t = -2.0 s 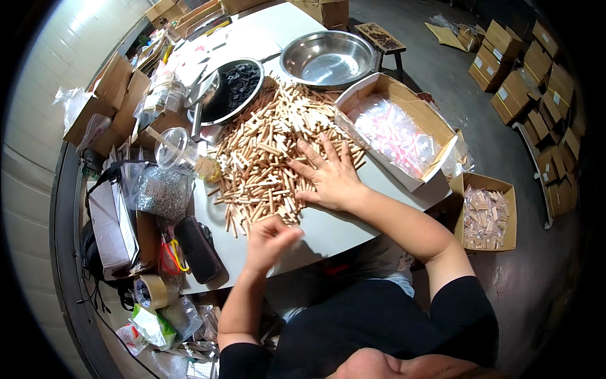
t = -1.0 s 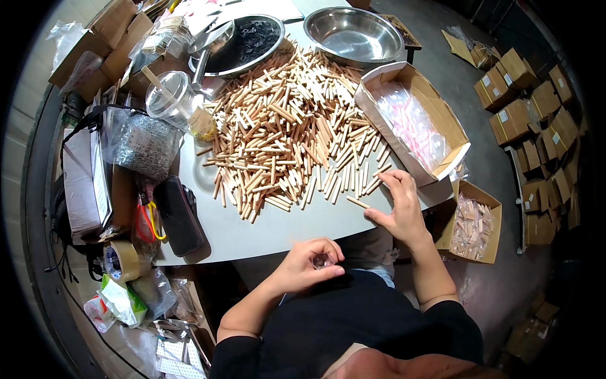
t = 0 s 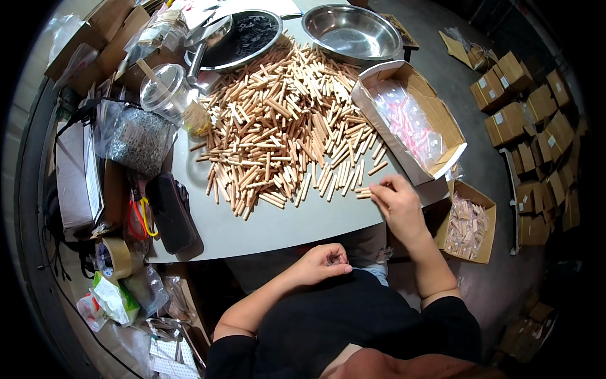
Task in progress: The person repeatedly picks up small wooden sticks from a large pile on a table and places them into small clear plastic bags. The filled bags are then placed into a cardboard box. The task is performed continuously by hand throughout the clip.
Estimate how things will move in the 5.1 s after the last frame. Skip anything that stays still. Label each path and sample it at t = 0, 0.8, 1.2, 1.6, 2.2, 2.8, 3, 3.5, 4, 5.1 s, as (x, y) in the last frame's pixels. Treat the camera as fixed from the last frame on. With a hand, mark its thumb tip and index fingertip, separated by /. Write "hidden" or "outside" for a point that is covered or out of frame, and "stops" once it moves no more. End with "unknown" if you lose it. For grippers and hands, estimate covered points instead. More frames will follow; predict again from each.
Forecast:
small clear plastic bag: (335, 261) (354, 245) (356, 251) (372, 242) (437, 215) hidden hidden hidden hidden hidden
small bunch of wooden sticks: (365, 192) (363, 209) (356, 250) (391, 236) (436, 214) hidden hidden hidden hidden hidden
small clear plastic bag: hidden hidden hidden hidden hidden hidden hidden (431, 119) (412, 119) (320, 266)
left hand: (350, 270)/(343, 267) (368, 255)/(363, 249) (368, 262)/(376, 247) (371, 242)/(372, 232) (422, 188)/(423, 182) (422, 137)/(419, 134) (424, 147)/(423, 143) (430, 125)/(431, 121) (415, 121)/(405, 121) (335, 273)/(328, 267)
right hand: (374, 198)/(374, 188) (371, 214)/(362, 202) (371, 253)/(359, 239) (380, 248)/(383, 241) (446, 220)/(450, 226) (441, 217)/(447, 217) (422, 216)/(429, 213) (398, 213)/(404, 209) (396, 209)/(402, 205) (366, 179)/(355, 167)

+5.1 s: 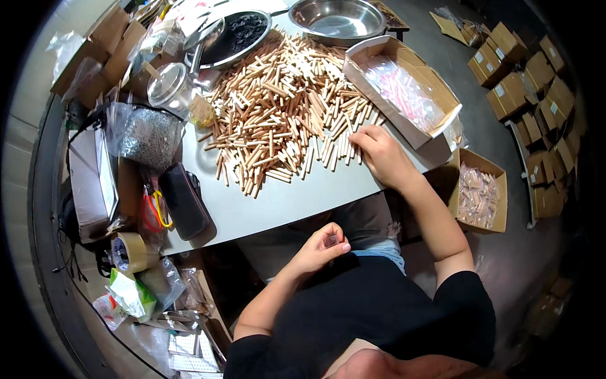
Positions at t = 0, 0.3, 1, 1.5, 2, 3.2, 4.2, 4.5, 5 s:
small clear plastic bag: (332, 242) (354, 227) (360, 223) (361, 214) (385, 188) hidden hidden hidden hidden
small bunch of wooden sticks: (354, 152) (353, 159) (352, 209) (359, 210) (386, 185) hidden hidden hidden hidden
small clear plastic bag: hidden hidden hidden hidden hidden hidden (320, 223) (350, 221) (357, 223)
small bunch of wooden sticks: hidden hidden hidden hidden hidden hidden (343, 156) (349, 164) (356, 221)
left hand: (348, 248)/(341, 242) (366, 233)/(364, 228) (370, 221)/(377, 216) (368, 220)/(379, 206) (404, 206)/(398, 172) (396, 87)/(395, 81) (323, 226)/(311, 231) (366, 229)/(365, 227) (369, 231)/(375, 220)
right hand: (367, 149)/(355, 138) (362, 154)/(353, 143) (369, 220)/(353, 209) (377, 218)/(368, 206) (395, 197)/(396, 187) (469, 186)/(474, 187) (359, 157)/(348, 149) (358, 166)/(348, 157) (368, 225)/(351, 218)

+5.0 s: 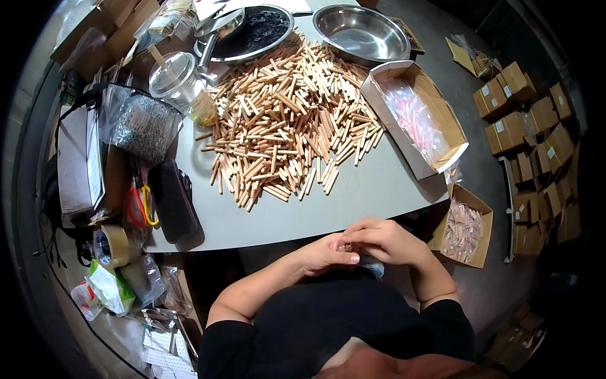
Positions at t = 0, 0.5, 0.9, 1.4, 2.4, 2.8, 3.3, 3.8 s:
small clear plastic bag: (347, 249) (377, 232) (409, 228) (435, 222) hidden hidden hidden hidden
small clear plastic bag: hidden hidden hidden hidden hidden (416, 94) (391, 111) (294, 256)
left hand: (358, 258)/(364, 248) (372, 235)/(371, 229) (400, 227)/(402, 224) (432, 218)/(432, 215) (411, 111)/(407, 104) (416, 100)/(411, 96) (384, 111)/(387, 107) (295, 238)/(290, 243)
right hand: (359, 253)/(344, 245) (380, 238)/(386, 231) (406, 233)/(411, 228) (432, 231)/(438, 228) (412, 330)/(407, 326) (408, 326)/(407, 322) (405, 332)/(402, 330) (418, 260)/(423, 254)

